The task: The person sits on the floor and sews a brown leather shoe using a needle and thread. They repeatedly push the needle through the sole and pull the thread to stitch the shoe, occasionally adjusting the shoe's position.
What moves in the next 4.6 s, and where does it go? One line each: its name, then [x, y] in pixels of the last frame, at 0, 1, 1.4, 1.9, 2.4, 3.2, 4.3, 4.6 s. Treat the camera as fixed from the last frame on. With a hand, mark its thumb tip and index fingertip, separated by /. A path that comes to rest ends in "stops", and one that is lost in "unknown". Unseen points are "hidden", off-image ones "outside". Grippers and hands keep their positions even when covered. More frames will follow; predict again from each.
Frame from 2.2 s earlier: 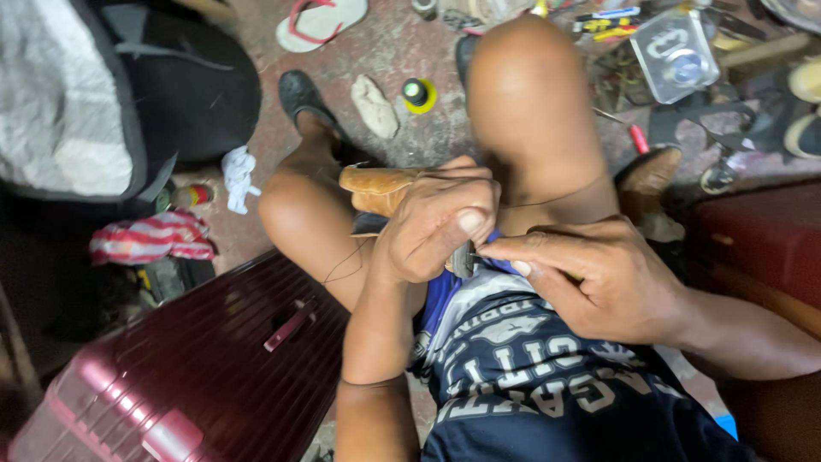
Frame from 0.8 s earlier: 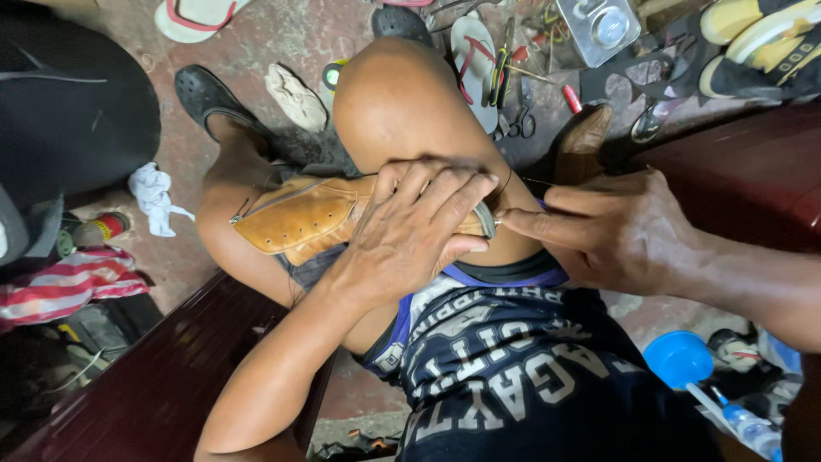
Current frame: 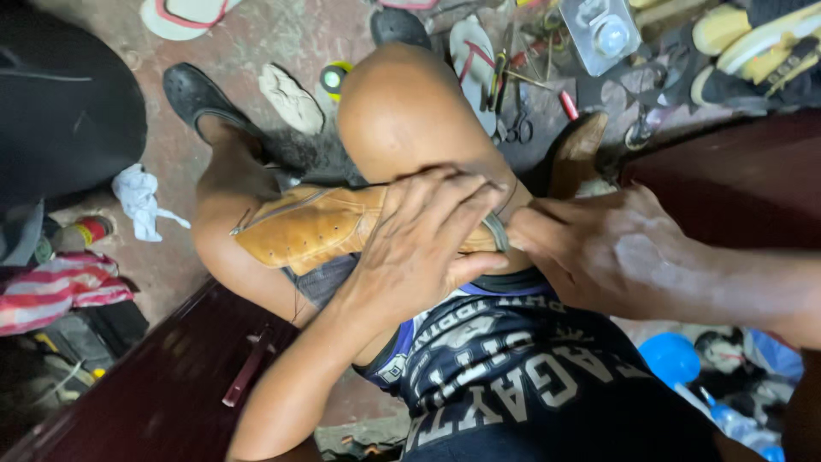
tan leather ankle boot: [346, 225] [365, 222] [372, 218] [373, 218] [377, 226] [377, 231] [368, 217] [366, 216]
wooden-handled stitching awl: hidden [528, 207] [536, 199] [535, 196] [523, 204] [540, 201] [503, 199] [501, 203]
left hand: [501, 264]/[496, 184] [305, 287]/[313, 230] [354, 305]/[343, 216] [369, 303]/[355, 205] [470, 224]/[454, 187] [458, 259]/[443, 196] [413, 256]/[386, 229] [412, 254]/[393, 211]
right hand: [534, 243]/[533, 228] [550, 210]/[538, 194] [558, 201]/[547, 193] [554, 202]/[545, 191] [574, 228]/[549, 212] [538, 210]/[541, 189] [521, 209]/[505, 174] [521, 209]/[502, 177]

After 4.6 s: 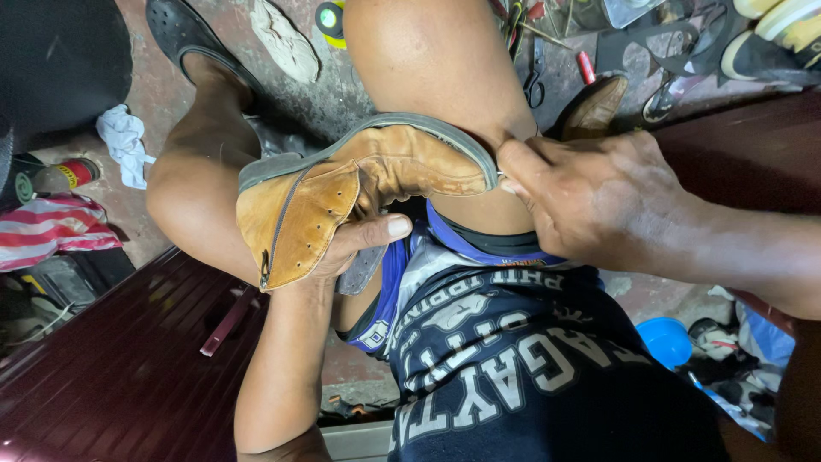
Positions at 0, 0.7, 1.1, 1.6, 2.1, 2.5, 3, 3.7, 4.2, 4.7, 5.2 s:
tan leather ankle boot: [355, 186] [351, 184] [362, 179] [380, 185] [383, 184] [385, 182] [385, 181] [375, 184] [375, 199] [379, 221] [382, 210]
wooden-handled stitching awl: [503, 176] [600, 128] [600, 128] [600, 128] [600, 128] [600, 128] [600, 128] [600, 128] [600, 128] [595, 169] [549, 190]
black sewing thread: hidden hidden hidden [261, 287] [261, 293] [279, 276] [400, 218] [545, 147] [530, 158] [535, 158] [534, 164]
left hand: [404, 229]/[385, 183] [345, 206]/[346, 174] [261, 348]/[301, 257] [226, 311]/[233, 315] [335, 279]/[327, 263] [353, 261]/[343, 270] [354, 291]/[347, 282] [372, 232]/[373, 227] [363, 226]/[365, 214] [354, 205]/[355, 192] [352, 195]/[352, 180]
right hand: [525, 184]/[506, 148] [459, 295]/[463, 212] [395, 236]/[402, 210] [428, 198]/[445, 196] [423, 208]/[439, 208] [421, 229]/[434, 220] [411, 239]/[429, 224] [410, 271]/[411, 249] [415, 292]/[413, 262] [585, 196]/[579, 154] [571, 203]/[578, 183]

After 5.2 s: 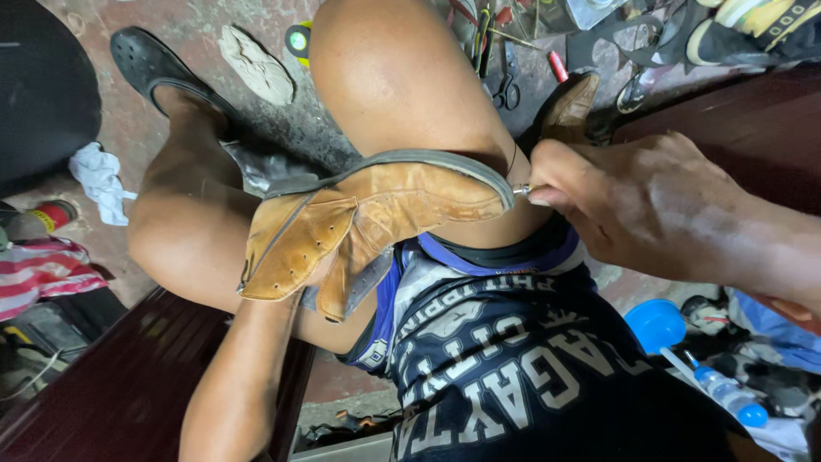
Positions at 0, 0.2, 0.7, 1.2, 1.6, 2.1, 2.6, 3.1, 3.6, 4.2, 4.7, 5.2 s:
tan leather ankle boot: [363, 221] [361, 216] [356, 212] [360, 216] [355, 217] [356, 213] [338, 212] [324, 217] [320, 224] [361, 213] [374, 212] [366, 214]
wooden-handled stitching awl: [526, 191] [511, 192] hidden hidden hidden hidden [511, 180] hidden hidden hidden hidden [515, 185]
black sewing thread: [513, 160] [510, 157] [514, 145] [519, 152] [508, 160] [505, 163] [505, 161] [504, 159] [504, 157] [513, 179] [520, 150] [502, 188]
left hand: [331, 208]/[330, 193] [332, 205]/[331, 190] [336, 207]/[335, 192] [336, 206]/[335, 189] [335, 206]/[334, 188] [332, 214]/[331, 196] [331, 209]/[328, 190] [342, 209]/[338, 189] [324, 242]/[321, 220] [333, 278]/[315, 275] [541, 196]/[535, 183] [498, 185]/[489, 182]
right hand: [549, 202]/[556, 181] [558, 211]/[539, 177] [537, 212]/[505, 166] [547, 219]/[507, 187] [515, 213]/[500, 205] [546, 201]/[523, 173] [508, 204]/[547, 174] [497, 213]/[514, 182] [511, 186]/[546, 151] [557, 188]/[592, 158] [553, 194]/[590, 164] [523, 186]/[530, 179]

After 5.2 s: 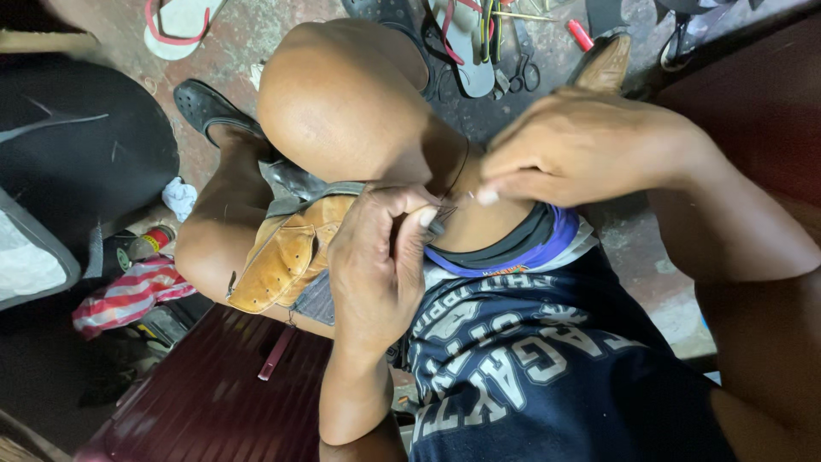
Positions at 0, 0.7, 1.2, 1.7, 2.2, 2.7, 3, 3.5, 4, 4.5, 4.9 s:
tan leather ankle boot: [308, 248] [300, 254] [300, 254] [323, 256] [314, 258] [314, 262] [305, 263] [312, 264] [333, 256] stops
wooden-handled stitching awl: [470, 196] hidden hidden [552, 174] [533, 180] [518, 185] [510, 188] [522, 200] [501, 176] [501, 176] [501, 196]
black sewing thread: [452, 203] [448, 203] [466, 184] [473, 247] [468, 240] [468, 234] [476, 233] [462, 224] [523, 152] [521, 158] [491, 180]
left hand: [430, 206]/[420, 205] [417, 212]/[407, 190] [422, 221]/[422, 172] [483, 249]/[437, 165] [493, 251]/[409, 159] [492, 247]/[410, 158] [483, 243]/[390, 160] [277, 334]/[252, 338] [319, 318]/[304, 313] [278, 309]/[278, 304] [239, 306]/[228, 348]
right hand: [481, 195]/[496, 185] [489, 198]/[485, 175] [482, 228]/[472, 223] [486, 212]/[487, 207] [547, 104]/[549, 91] [551, 107]/[538, 57] [517, 204]/[493, 155] [508, 220]/[473, 166] [468, 219]/[452, 148] [465, 215]/[455, 150] [459, 226]/[452, 172]

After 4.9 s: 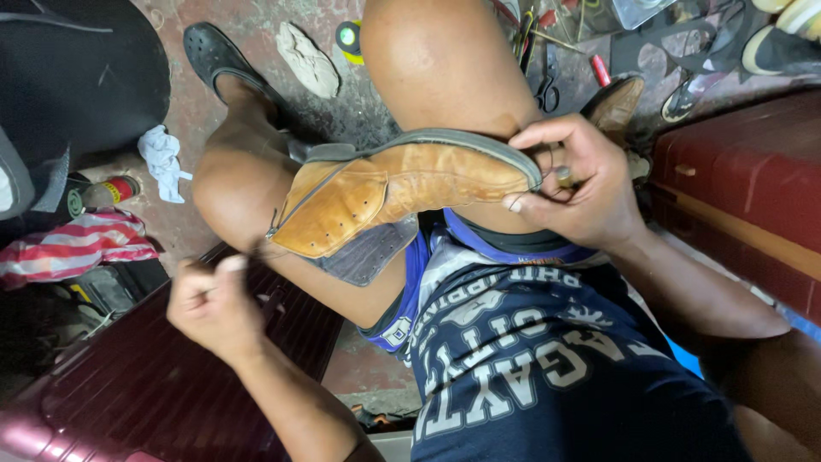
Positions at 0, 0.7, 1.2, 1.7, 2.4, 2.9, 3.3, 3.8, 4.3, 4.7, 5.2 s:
tan leather ankle boot: [391, 193] [392, 185] [389, 184] [379, 195] [371, 198] [377, 201] [387, 200] [391, 174] [389, 177] [381, 193] [381, 200]
wooden-handled stitching awl: [563, 176] [566, 152] [557, 161] [546, 186] [524, 197] [539, 176] [552, 180] [586, 98] [543, 97] [510, 171] [546, 132]
black sewing thread: [552, 160] [264, 249] [555, 167] hidden hidden hidden hidden [299, 244] [294, 250] [284, 254] [273, 258]
left hand: [244, 250]/[221, 294] [209, 272]/[207, 277] [340, 238]/[325, 247] [343, 231]/[319, 261] [334, 242]/[310, 216] [358, 250]/[344, 261] [331, 266]/[319, 257] [517, 213]/[487, 139] [519, 205]/[484, 140] [326, 250]/[322, 218] [205, 294]/[183, 284]
right hand: [510, 200]/[519, 144] [522, 182]/[528, 121] [513, 195]/[516, 132] [500, 229]/[502, 134] [477, 250]/[473, 149] [488, 231]/[476, 167] [517, 239]/[518, 175] [567, 129]/[563, 154] [505, 115]/[530, 143] [465, 154]/[514, 164] [504, 167]/[528, 153]

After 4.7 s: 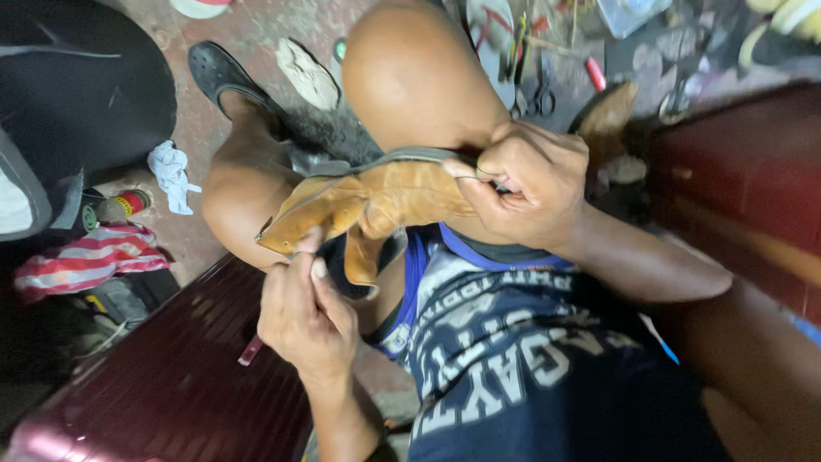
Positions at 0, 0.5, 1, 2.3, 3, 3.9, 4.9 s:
tan leather ankle boot: [368, 205] [370, 209] [318, 228] [275, 268] [287, 278] [291, 265] [320, 251]
wooden-handled stitching awl: [494, 180] [527, 143] [608, 120] hidden hidden [340, 245] [380, 247]
black sewing thread: [284, 260] [271, 268] hidden [521, 190] [441, 207] stops
left hand: [320, 258]/[316, 228] [203, 304]/[184, 294] [410, 242]/[422, 220] [171, 249]/[240, 261] [204, 248]/[284, 251] [240, 246]/[317, 234] [233, 183]/[307, 217]
right hand: [450, 164]/[497, 173] [488, 176]/[511, 163] [605, 103]/[578, 92] [572, 222]/[573, 222] [687, 80]/[690, 84] [372, 253]/[335, 248] [346, 251]/[337, 231]

